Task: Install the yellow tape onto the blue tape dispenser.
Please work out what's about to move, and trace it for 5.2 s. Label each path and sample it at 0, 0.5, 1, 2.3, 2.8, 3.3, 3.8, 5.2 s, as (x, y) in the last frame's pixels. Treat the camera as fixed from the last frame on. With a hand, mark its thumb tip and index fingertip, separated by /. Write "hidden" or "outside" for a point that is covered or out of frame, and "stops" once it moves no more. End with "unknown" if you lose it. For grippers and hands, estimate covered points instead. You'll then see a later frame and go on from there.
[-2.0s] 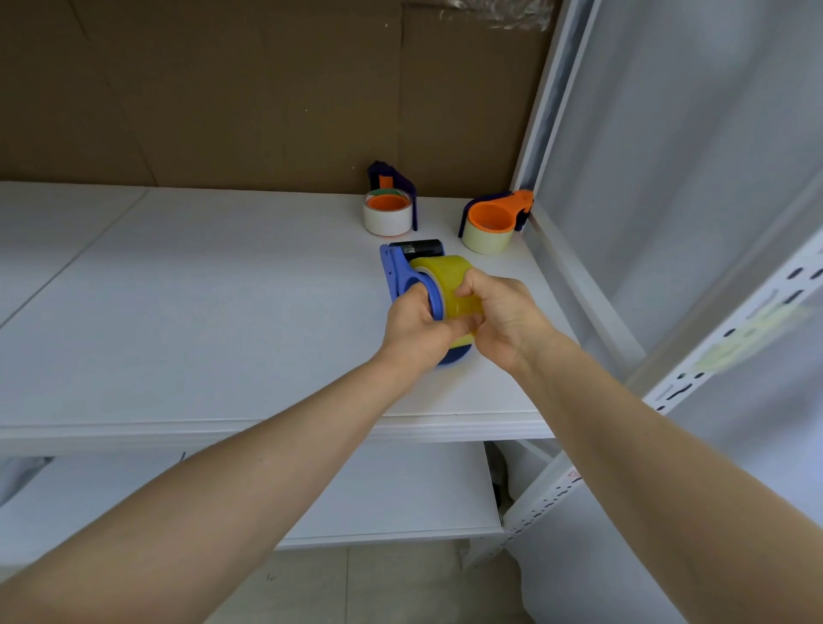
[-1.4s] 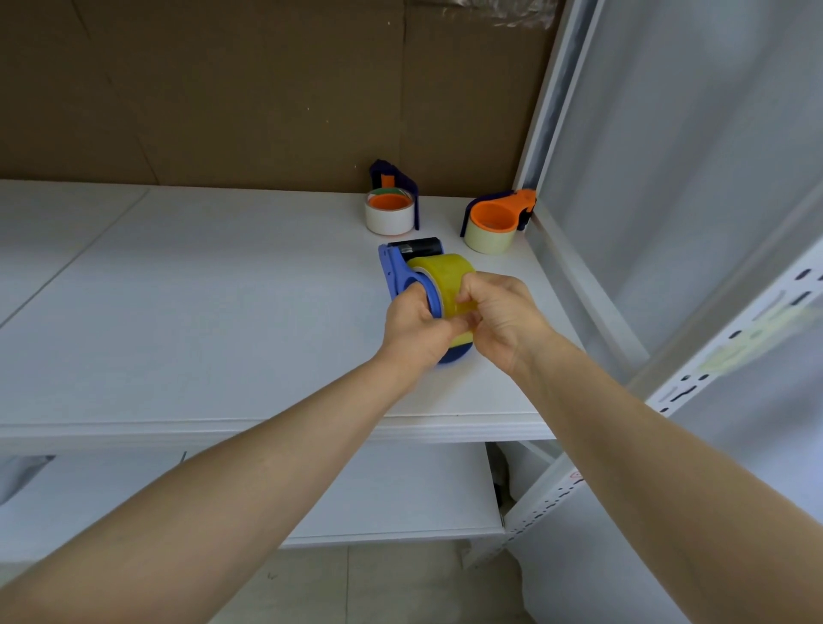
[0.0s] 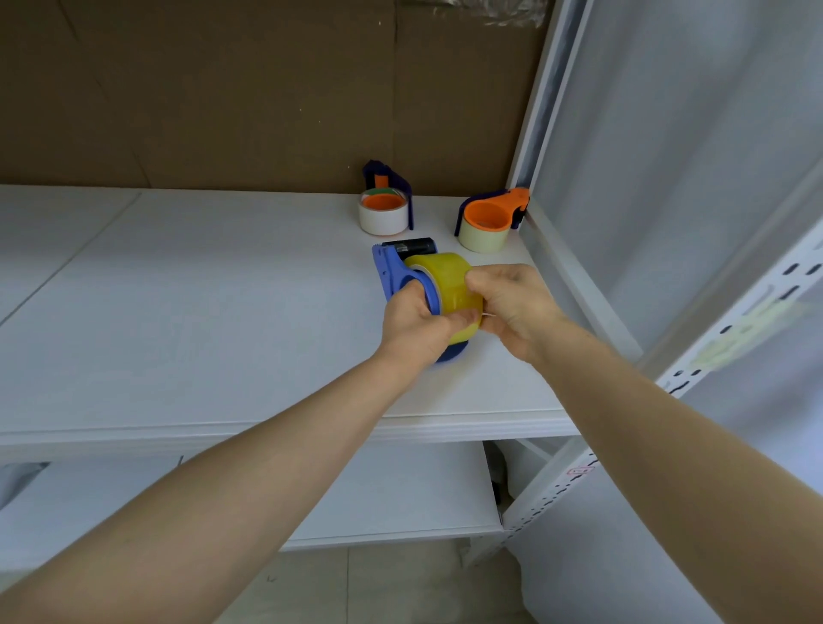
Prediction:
left hand: (481, 313)/(460, 282) (471, 320)/(456, 286) (470, 322)/(456, 289) (471, 317)/(457, 278) (466, 315)/(457, 282) (465, 316)/(455, 281) (464, 311)/(455, 279) (464, 294)/(442, 276)
right hand: (456, 285)/(454, 281) (438, 293)/(427, 281) (444, 299)/(443, 288) (464, 289)/(445, 276) (460, 292)/(441, 271) (459, 290)/(441, 270) (462, 292)/(442, 266) (466, 265)/(466, 268)

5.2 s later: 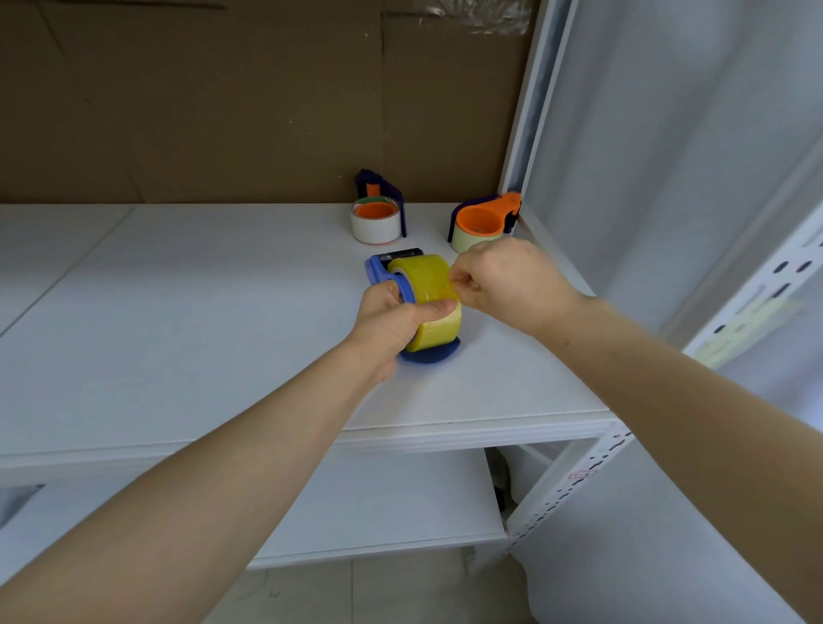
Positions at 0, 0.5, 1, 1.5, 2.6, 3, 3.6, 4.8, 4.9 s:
blue tape dispenser: (403, 291) (401, 291) (401, 302) (402, 303) (402, 311) (400, 304) (401, 307) (402, 298) (401, 298)
left hand: (457, 301)/(434, 283) (456, 302)/(436, 286) (458, 325)/(439, 284) (446, 317)/(430, 285) (415, 314)/(424, 283) (439, 324)/(435, 284) (439, 334)/(437, 292) (461, 347)/(449, 302) (461, 346)/(449, 302)
right hand: (457, 272)/(458, 275) (447, 290)/(459, 275) (451, 286)/(453, 284) (465, 270)/(461, 269) (450, 293)/(436, 300) (423, 295)/(428, 297) (413, 309)/(427, 274) (427, 282)/(438, 284) (430, 289)/(437, 286)

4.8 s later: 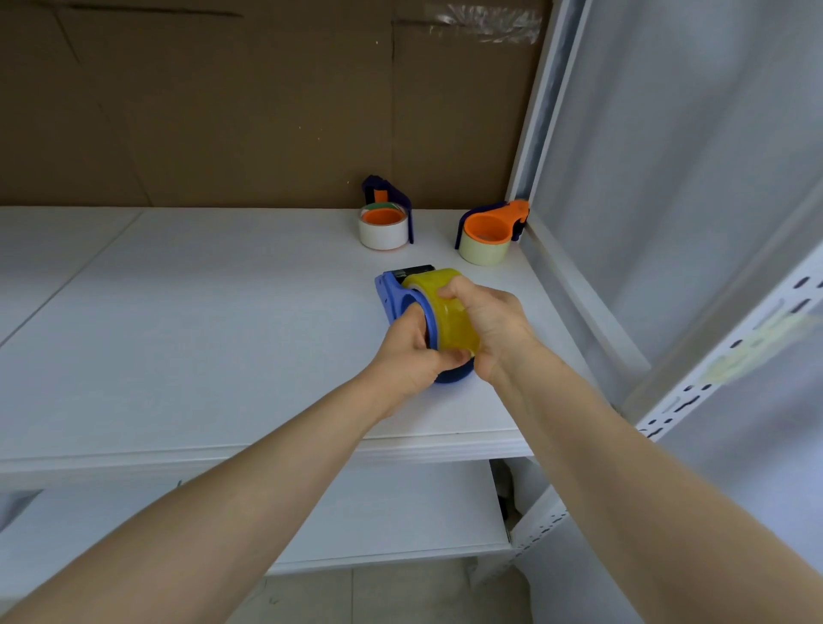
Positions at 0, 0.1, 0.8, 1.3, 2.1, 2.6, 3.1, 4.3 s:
yellow tape roll: (445, 313) (445, 313) (451, 318) (447, 318) (436, 311) (434, 306) (431, 305) (427, 303)
left hand: (470, 356)/(458, 311) (470, 356)/(458, 311) (463, 326)/(472, 305) (464, 331)/(467, 309) (474, 340)/(458, 299) (475, 335)/(464, 296) (471, 334)/(462, 296) (464, 333)/(456, 296)
right hand: (437, 291)/(448, 293) (439, 297)/(447, 295) (431, 271)/(443, 293) (443, 293)/(435, 265) (445, 319)/(437, 275) (447, 305)/(437, 273) (444, 316)/(433, 276) (445, 303)/(434, 286)

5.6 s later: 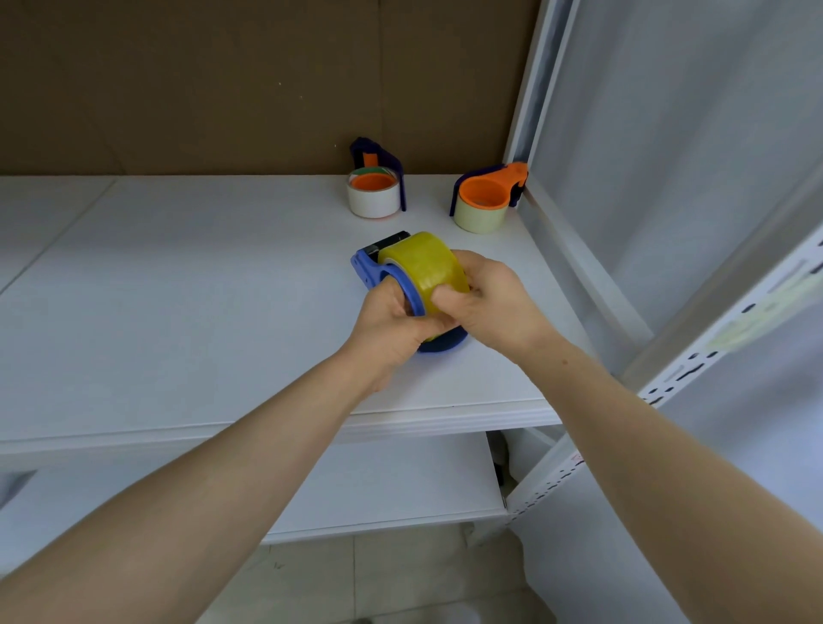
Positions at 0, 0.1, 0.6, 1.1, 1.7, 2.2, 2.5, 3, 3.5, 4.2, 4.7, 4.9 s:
blue tape dispenser: (392, 277) (391, 277) (394, 280) (400, 282) (400, 283) (398, 282) (397, 283) (398, 279) (403, 278) (405, 280) (416, 321) (416, 323)
yellow tape roll: (424, 278) (423, 278) (426, 287) (437, 291) (439, 290) (439, 291) (437, 295) (447, 293) (450, 291) (451, 292) (440, 306) (433, 307)
left hand: (455, 319)/(454, 277) (452, 322)/(454, 279) (446, 305)/(448, 283) (458, 314)/(458, 289) (466, 335)/(460, 301) (464, 338)/(458, 299) (466, 328)/(465, 293) (478, 344)/(471, 304) (484, 340)/(468, 308) (474, 330)/(460, 291) (463, 317)/(463, 293) (458, 313)/(458, 299)
right hand: (433, 289)/(428, 277) (431, 289)/(428, 273) (451, 299)/(425, 288) (430, 290)/(424, 267) (429, 291)/(419, 259) (437, 293)/(421, 261) (421, 282)/(423, 273) (433, 269)/(448, 261) (446, 275)/(454, 262) (443, 251)/(437, 248) (453, 215)/(443, 219) (455, 179)/(450, 183)

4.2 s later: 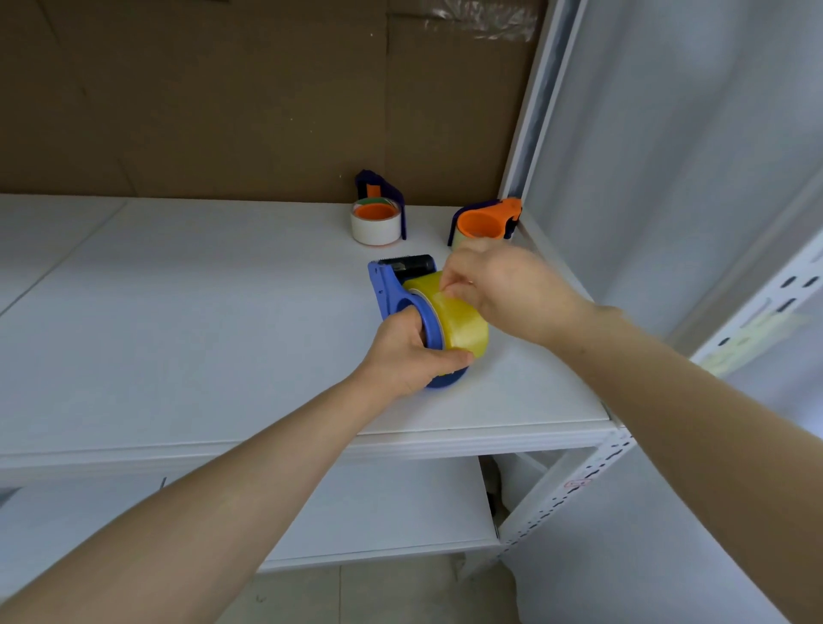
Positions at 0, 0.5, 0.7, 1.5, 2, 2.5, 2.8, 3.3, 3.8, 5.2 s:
blue tape dispenser: (406, 306) (416, 345) (417, 348) (426, 374) (423, 368) (418, 371) (416, 369) (420, 369) (410, 383) (414, 361)
yellow tape roll: (450, 319) (440, 332) (434, 333) (420, 355) (418, 348) (410, 353) (409, 354) (422, 348) (398, 363) (386, 352)
left hand: (471, 355)/(458, 318) (461, 343)/(461, 320) (457, 339)/(457, 325) (444, 365)/(444, 354) (438, 306)/(430, 346) (419, 335)/(426, 342) (404, 308)/(422, 320) (456, 354)/(443, 331) (424, 387)/(422, 355) (387, 321)/(379, 332)
right hand: (444, 280)/(437, 277) (454, 248)/(444, 251) (457, 216)/(452, 219) (495, 204)/(482, 209) (505, 166)/(495, 171) (508, 182)/(498, 185) (500, 177)/(493, 181) (433, 184)/(452, 159) (439, 236)/(453, 180) (441, 242)/(472, 207)

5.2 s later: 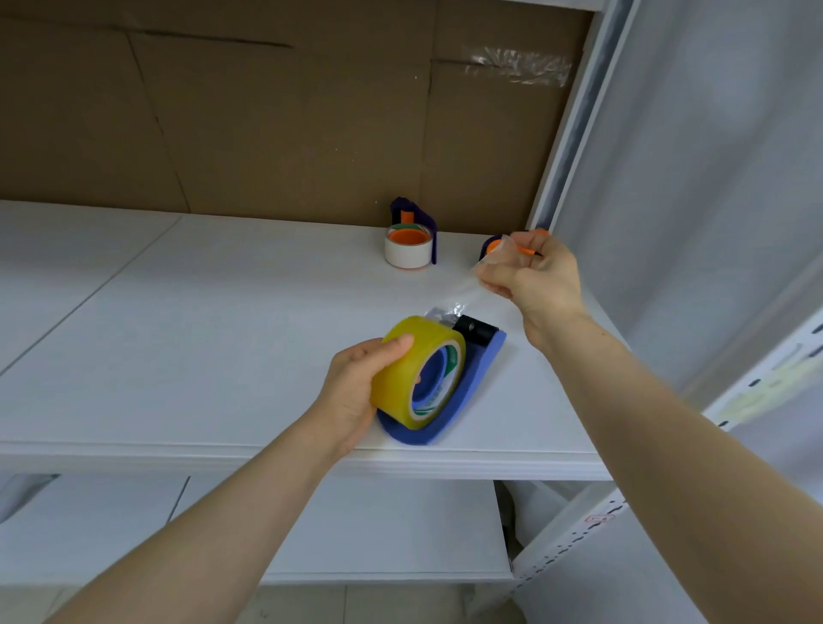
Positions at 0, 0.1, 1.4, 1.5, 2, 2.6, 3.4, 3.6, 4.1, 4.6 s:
blue tape dispenser: (447, 382) (448, 378) (447, 377) (443, 375) (454, 382) (449, 373) (453, 365) (466, 360) (446, 368) (449, 371)
yellow tape roll: (419, 372) (418, 371) (438, 383) (434, 381) (430, 384) (423, 372) (420, 366) (427, 363) (416, 370) (415, 372)
left hand: (424, 342)/(414, 352) (410, 322)/(410, 351) (457, 354)/(423, 380) (451, 354)/(418, 378) (441, 331)/(416, 375) (427, 335)/(413, 370) (414, 314)/(424, 349) (408, 331)/(421, 345) (415, 330)/(414, 351) (418, 320)/(418, 343)
right hand: (476, 271)/(506, 239) (470, 274)/(509, 241) (479, 355)/(513, 316) (480, 343)/(517, 295) (476, 306)/(520, 245) (489, 285)/(531, 219) (502, 260)/(551, 198) (520, 261)/(571, 212) (512, 258)/(563, 207) (528, 253)/(574, 200)

